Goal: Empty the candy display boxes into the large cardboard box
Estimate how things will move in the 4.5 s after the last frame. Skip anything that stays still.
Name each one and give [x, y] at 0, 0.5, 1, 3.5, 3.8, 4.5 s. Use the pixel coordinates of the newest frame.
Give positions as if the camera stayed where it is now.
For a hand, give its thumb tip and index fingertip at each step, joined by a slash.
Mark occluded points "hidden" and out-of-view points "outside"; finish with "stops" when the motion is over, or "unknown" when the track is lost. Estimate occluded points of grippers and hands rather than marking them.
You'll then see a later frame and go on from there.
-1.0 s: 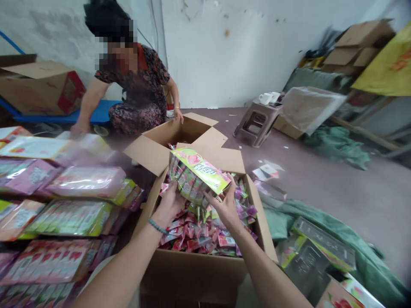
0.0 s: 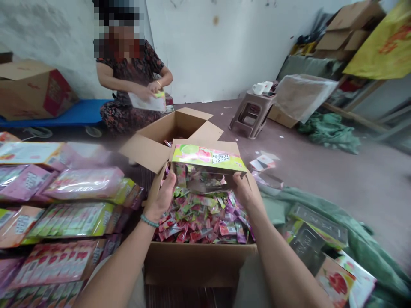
large cardboard box of candy packets: [203, 218] [203, 218] [203, 218] [205, 240] [206, 228] [207, 208]

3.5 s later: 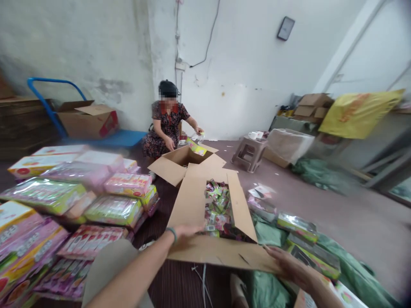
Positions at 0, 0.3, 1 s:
large cardboard box of candy packets: [214, 218] [213, 215] [212, 208]
left hand: [206, 226]/[204, 226] [192, 246]/[200, 211] [200, 209]/[199, 197]

